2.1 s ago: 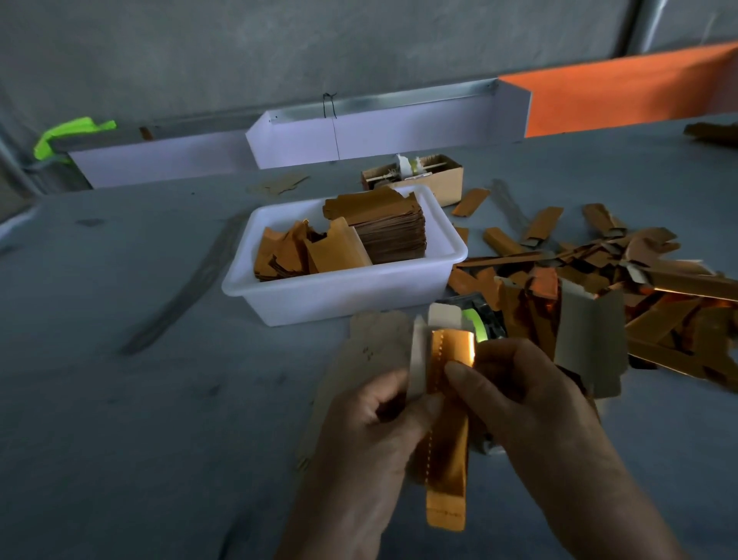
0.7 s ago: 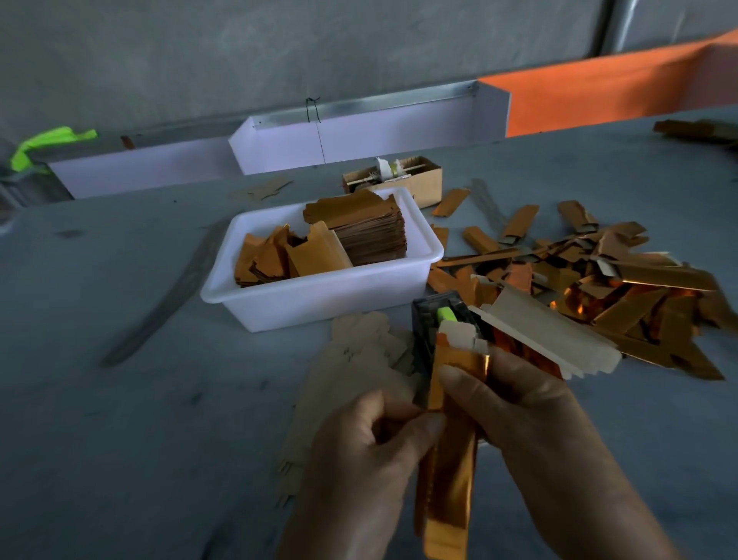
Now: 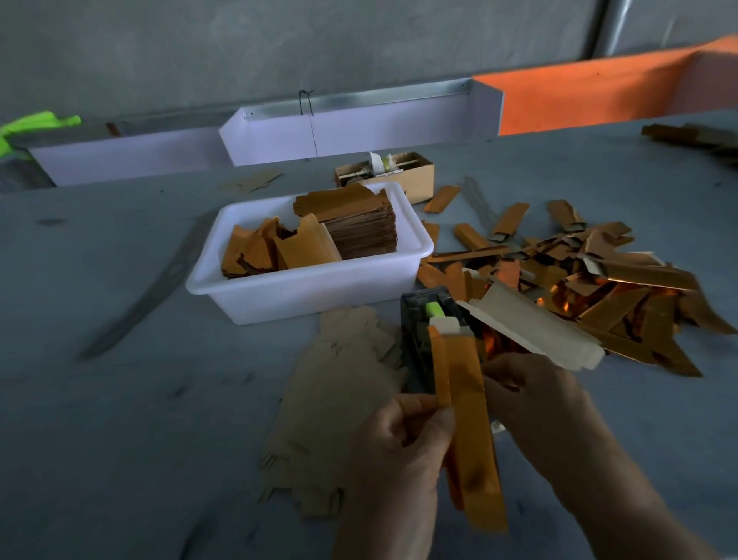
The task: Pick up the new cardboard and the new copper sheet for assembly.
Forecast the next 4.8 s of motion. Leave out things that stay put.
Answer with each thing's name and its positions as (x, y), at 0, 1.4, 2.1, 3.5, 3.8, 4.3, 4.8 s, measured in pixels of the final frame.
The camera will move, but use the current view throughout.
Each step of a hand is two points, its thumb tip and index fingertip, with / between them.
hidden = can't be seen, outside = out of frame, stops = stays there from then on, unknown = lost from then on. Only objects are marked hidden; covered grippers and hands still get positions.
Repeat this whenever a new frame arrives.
copper foil cardboard box blank: (467, 421) (481, 388) (477, 413) (473, 405) (469, 391) (452, 408) (437, 337)
copper foil cardboard box blank: (534, 327) (534, 327) (534, 327) (534, 327) (534, 327) (534, 327) (552, 301)
left hand: (448, 401)/(458, 407) (467, 358)/(474, 365) (476, 388)/(482, 392) (450, 394)/(470, 413) (454, 387)/(466, 393) (429, 381)/(444, 403) (413, 305)/(419, 301)
right hand: (465, 372)/(466, 384) (486, 398)/(485, 394) (476, 411)/(457, 398) (457, 401)/(485, 378) (463, 416)/(463, 388) (526, 360)/(499, 343) (608, 301)/(591, 282)

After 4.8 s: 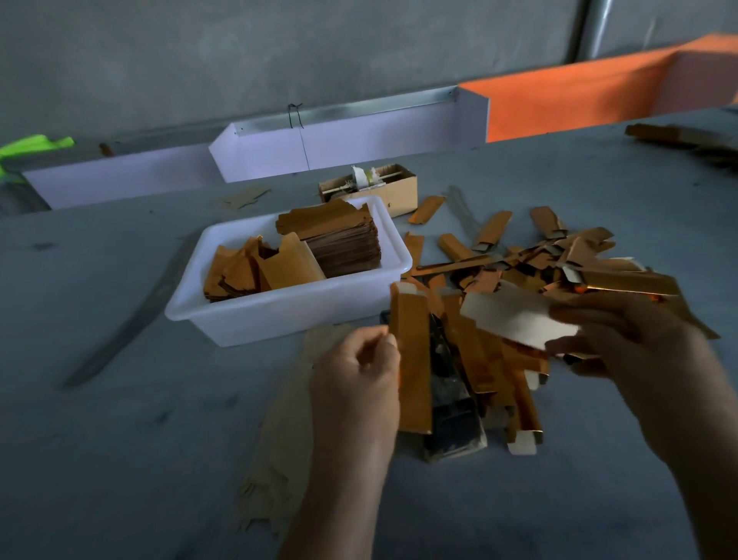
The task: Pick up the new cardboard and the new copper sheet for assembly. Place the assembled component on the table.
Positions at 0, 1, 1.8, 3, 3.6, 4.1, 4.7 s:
copper foil cardboard box blank: (412, 358) hidden (526, 357) stops
copper foil cardboard box blank: (525, 318) (434, 401) (443, 386) (425, 433) (427, 441) (415, 445) hidden
copper foil cardboard box blank: (294, 427) (294, 427) (294, 427) (294, 427) (294, 427) (294, 427) (333, 427)
left hand: (387, 327)/(393, 322) (438, 408)/(458, 382) (451, 386)/(459, 343) (456, 396)/(446, 410) (432, 401)/(441, 422) (427, 399)/(433, 419) (329, 400)/(299, 374)
right hand: (581, 315)/(563, 297) (515, 414)/(484, 345) (463, 389)/(438, 371) (437, 396)/(427, 401) (438, 422)/(424, 413) (441, 436)/(433, 418) (563, 307)/(550, 304)

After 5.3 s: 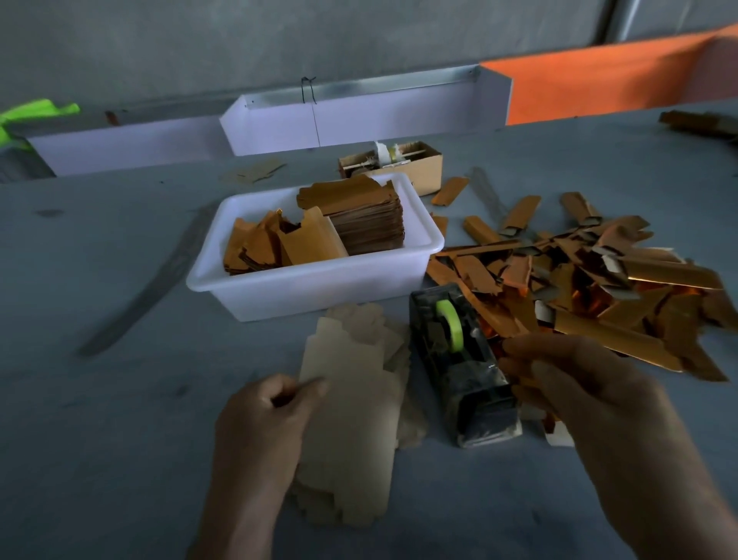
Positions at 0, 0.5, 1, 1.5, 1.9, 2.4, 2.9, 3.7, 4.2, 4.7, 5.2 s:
copper foil cardboard box blank: (348, 419) (374, 396) (421, 389) (429, 421) (418, 407) (403, 403) (400, 390) (452, 430) (475, 402) (498, 451) (496, 472)
left hand: (326, 375)/(306, 402) (341, 356)/(360, 369) (409, 401)/(405, 370) (422, 414)/(430, 357) (394, 376)/(390, 329) (428, 388)/(399, 359) (444, 393)/(434, 393) (451, 401)/(445, 381) (436, 418)/(423, 377) (499, 386)/(479, 414) (509, 433)/(492, 440)
right hand: (534, 364)/(510, 348) (480, 374)/(460, 363) (451, 398)/(448, 382) (457, 357)/(443, 324) (447, 387)/(442, 389) (441, 396)/(447, 393) (383, 451)/(398, 406) (464, 396)/(440, 392) (464, 361)/(458, 391) (476, 363)/(463, 381) (482, 360)/(478, 399)

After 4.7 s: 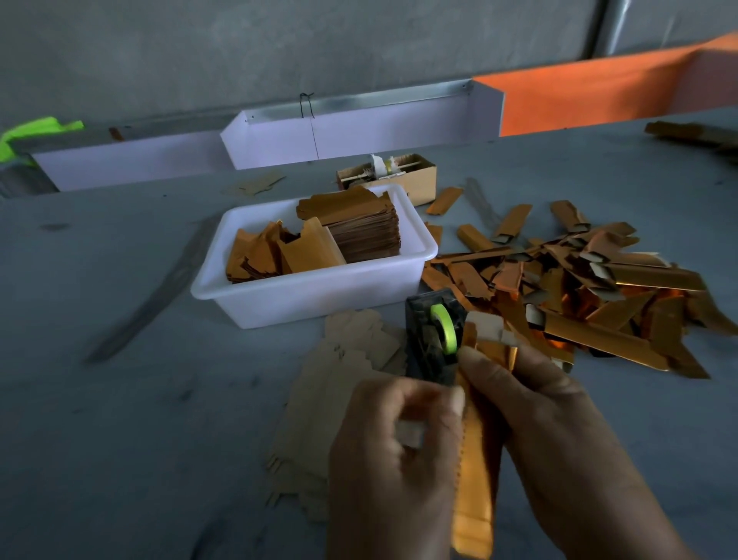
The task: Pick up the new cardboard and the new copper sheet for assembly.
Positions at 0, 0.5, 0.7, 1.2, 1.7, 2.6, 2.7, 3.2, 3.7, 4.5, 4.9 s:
copper foil cardboard box blank: (480, 433) (482, 454) (486, 438) (440, 435) (438, 434) (478, 405) (478, 405) (477, 405) (488, 421) (501, 394) (498, 389)
left hand: (483, 378)/(468, 407) (496, 423)/(480, 432) (470, 416)/(482, 416) (426, 404)/(435, 432) (419, 399)/(430, 421) (460, 365)/(465, 381) (457, 366)/(462, 381) (457, 386)/(471, 395) (477, 410)/(493, 411) (476, 411)/(496, 417) (482, 401)/(470, 368)
right hand: (464, 360)/(453, 377) (470, 357)/(468, 394) (485, 346)/(473, 392) (484, 367)/(479, 382) (475, 355)/(474, 361) (472, 410)/(482, 417) (477, 410)/(482, 415) (509, 440)/(499, 415) (481, 422)/(493, 372) (472, 407)/(507, 391) (510, 450)/(488, 401)

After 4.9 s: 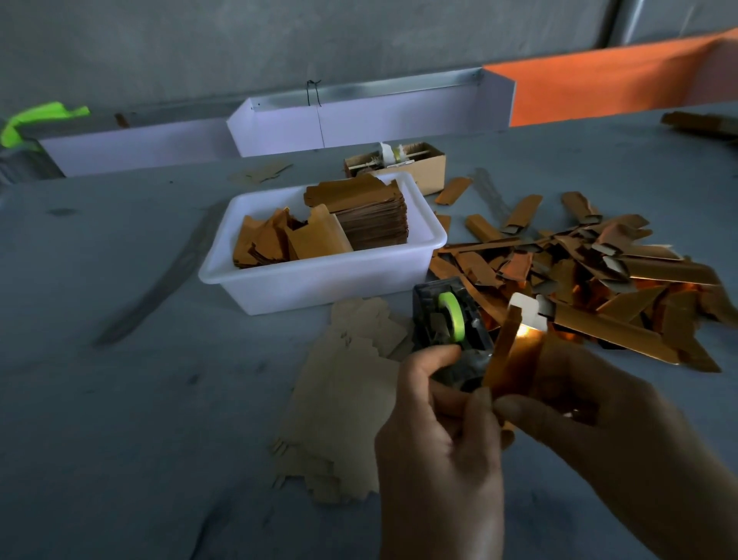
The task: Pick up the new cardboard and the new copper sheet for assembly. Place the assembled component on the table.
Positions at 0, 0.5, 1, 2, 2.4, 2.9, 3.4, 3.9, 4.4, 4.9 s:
copper foil cardboard box blank: (510, 375) (557, 311) hidden hidden hidden hidden hidden hidden hidden hidden
copper foil cardboard box blank: (349, 413) (349, 413) (354, 407) (399, 375) (393, 379) (382, 379) (397, 383) (422, 411) (384, 394) (369, 384)
left hand: (492, 387)/(482, 353) (387, 355)/(388, 348) (349, 380)/(319, 362) (404, 386)/(398, 356) (399, 369)/(392, 342) (397, 369)/(392, 345) (400, 378)/(397, 353) (393, 403)/(398, 360) (408, 387)/(383, 348) (411, 374)/(403, 358)
right hand: (523, 435)/(499, 388) (578, 324)/(551, 313) (531, 348)/(517, 335) (432, 377)/(438, 372) (418, 386)/(436, 385) (407, 405)/(424, 392) (430, 384)/(435, 387) (444, 344)/(444, 297) (412, 383)/(418, 377) (383, 421)/(393, 396)

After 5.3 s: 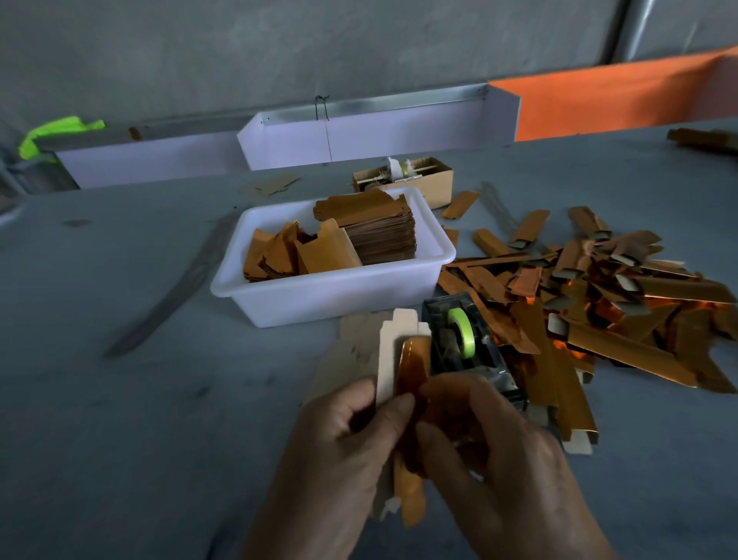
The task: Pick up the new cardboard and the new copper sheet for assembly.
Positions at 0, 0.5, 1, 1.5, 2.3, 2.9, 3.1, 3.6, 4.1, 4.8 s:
copper foil cardboard box blank: (405, 413) (453, 436) (483, 404) (480, 426) (429, 424) (465, 424) (472, 426) (454, 406) (498, 396) (505, 427)
left hand: (425, 385)/(439, 402) (458, 414)/(450, 386) (470, 431)/(451, 428) (472, 426)/(467, 431) (417, 408)/(427, 429) (444, 405)/(456, 422) (455, 407)/(467, 423) (436, 394)/(447, 405) (484, 371)/(485, 378) (494, 397)/(507, 415)
right hand: (400, 418)/(408, 395) (456, 388)/(445, 379) (469, 361)/(458, 373) (472, 381)/(464, 384) (551, 366)/(541, 372) (481, 377)/(484, 396) (483, 372)/(480, 384) (499, 399)/(508, 422) (494, 415)/(500, 421) (517, 412)/(497, 399)

